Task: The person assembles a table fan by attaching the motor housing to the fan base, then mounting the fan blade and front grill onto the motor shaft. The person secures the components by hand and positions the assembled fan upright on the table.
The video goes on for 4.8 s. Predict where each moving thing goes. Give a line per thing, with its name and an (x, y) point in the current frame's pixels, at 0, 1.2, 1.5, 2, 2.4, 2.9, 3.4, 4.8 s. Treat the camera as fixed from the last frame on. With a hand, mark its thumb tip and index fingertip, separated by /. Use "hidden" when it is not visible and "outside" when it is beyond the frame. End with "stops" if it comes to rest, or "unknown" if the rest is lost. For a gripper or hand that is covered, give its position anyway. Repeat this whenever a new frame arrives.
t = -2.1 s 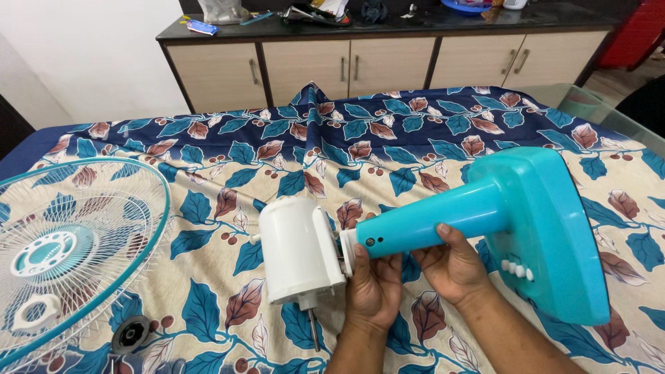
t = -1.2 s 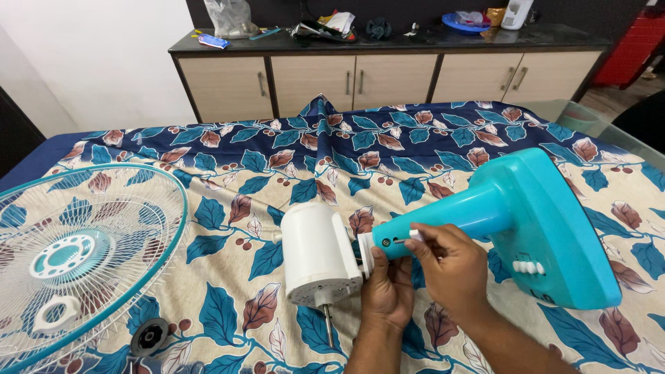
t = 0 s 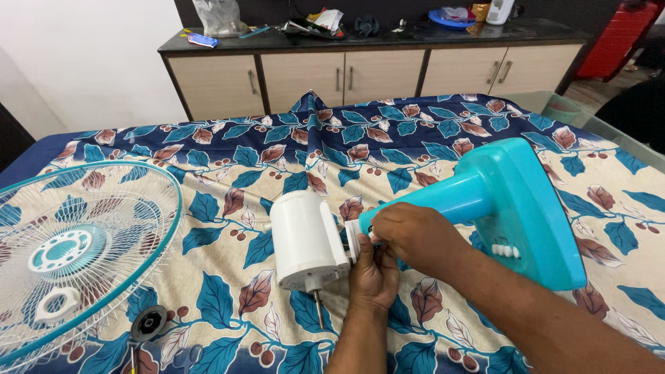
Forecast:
right hand: (378, 240)/(378, 236) (377, 241)/(366, 216) (384, 216)/(380, 196) (368, 240)/(366, 216) (395, 214)/(388, 199) (388, 219)/(388, 209) (374, 229)/(370, 208) (401, 236)/(385, 222)

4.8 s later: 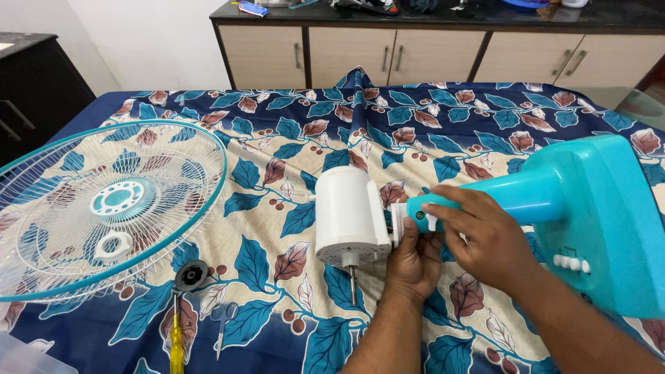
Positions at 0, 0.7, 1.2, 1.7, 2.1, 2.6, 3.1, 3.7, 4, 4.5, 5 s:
white wing screw: (431, 220) (420, 205) (430, 210) (432, 207) (427, 202) stops
left hand: (407, 221)/(409, 199) (399, 222)/(414, 216) (381, 271)/(353, 229) (369, 296)/(312, 232) stops
right hand: (447, 226)/(431, 210) (440, 240)/(441, 202) (450, 237)/(441, 197) (440, 234)/(444, 195) (439, 231)/(446, 206) (439, 234)/(428, 197) (436, 230)/(441, 202) (436, 235)/(430, 199) (435, 235)/(431, 190) (437, 236)/(427, 198) (433, 233)/(434, 195)

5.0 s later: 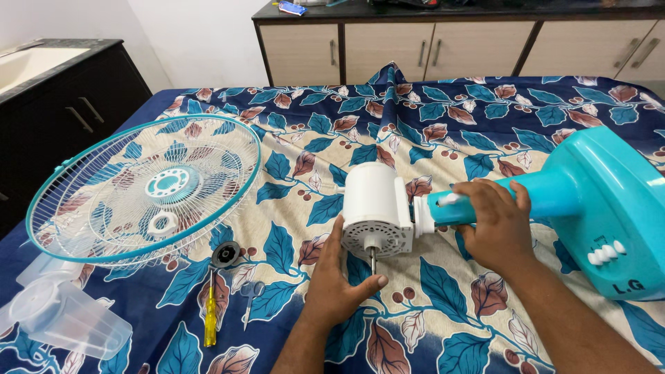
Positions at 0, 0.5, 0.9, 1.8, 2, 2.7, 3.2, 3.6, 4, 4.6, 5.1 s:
right hand: (455, 226)/(456, 189) (456, 225)/(460, 186) (455, 227)/(459, 184) (459, 224)/(464, 201) (461, 227)/(459, 193) (445, 209)/(456, 202) (448, 205)/(442, 189) (455, 186)/(467, 184) (443, 204)/(450, 198) (456, 207)/(436, 193) (439, 200)/(453, 196)

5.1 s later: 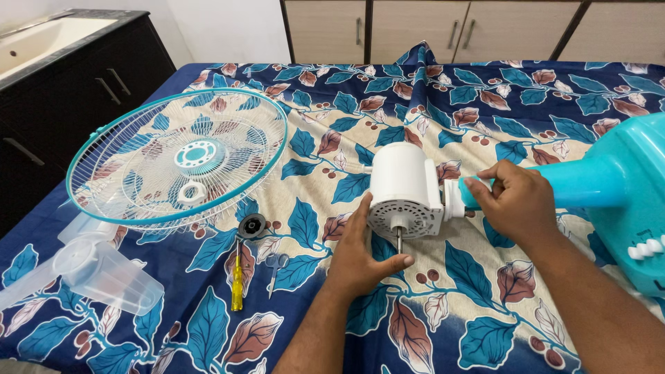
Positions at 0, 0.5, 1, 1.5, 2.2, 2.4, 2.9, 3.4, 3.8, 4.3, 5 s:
left hand: (413, 263)/(364, 193) (413, 264)/(364, 194) (412, 264)/(363, 194) (410, 264)/(361, 195) (410, 264)/(360, 205) stops
right hand: (469, 185)/(485, 182) (486, 193)/(492, 182) (473, 200)/(465, 171) (466, 183)/(494, 159) (475, 179)/(498, 195) (485, 200)/(475, 179) (466, 193)/(485, 213) (477, 196)/(488, 180) (481, 198)/(493, 165) (476, 216)/(502, 211) (494, 218)/(498, 214)

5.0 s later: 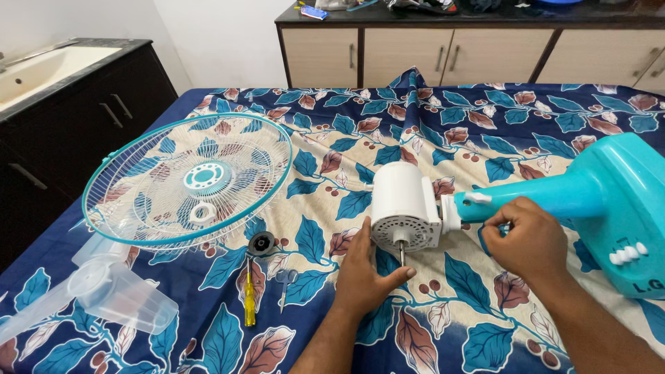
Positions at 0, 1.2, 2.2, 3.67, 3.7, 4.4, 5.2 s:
right hand: (489, 226)/(493, 221) (471, 224)/(495, 217) (465, 225)/(487, 218) (470, 204)/(487, 189) (466, 208)/(484, 194) (459, 211)/(468, 181) (483, 205)/(463, 201)

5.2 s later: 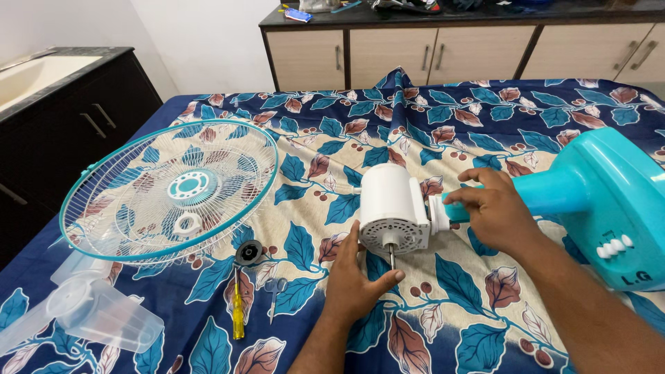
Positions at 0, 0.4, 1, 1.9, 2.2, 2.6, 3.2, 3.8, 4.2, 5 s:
white wing screw: (462, 194) (464, 193) (467, 195) (464, 197) (463, 195) (464, 197) (476, 203) (377, 274) (344, 301) hidden
left hand: (404, 275)/(353, 224) (402, 274)/(352, 223) (403, 275)/(354, 225) (401, 273)/(354, 223) (401, 272)/(353, 222) (402, 273)/(353, 223) (402, 272)/(355, 223) (369, 277)/(370, 266) (333, 304)/(341, 291) (359, 220)/(368, 222)
right hand: (468, 205)/(449, 202) (479, 207)/(465, 207) (462, 205)/(470, 177) (461, 209)/(455, 189) (486, 180)/(477, 178) (463, 202)/(459, 192) (477, 205)/(470, 200) (397, 286)/(391, 280) (379, 324)/(371, 301) (439, 208)/(430, 229)

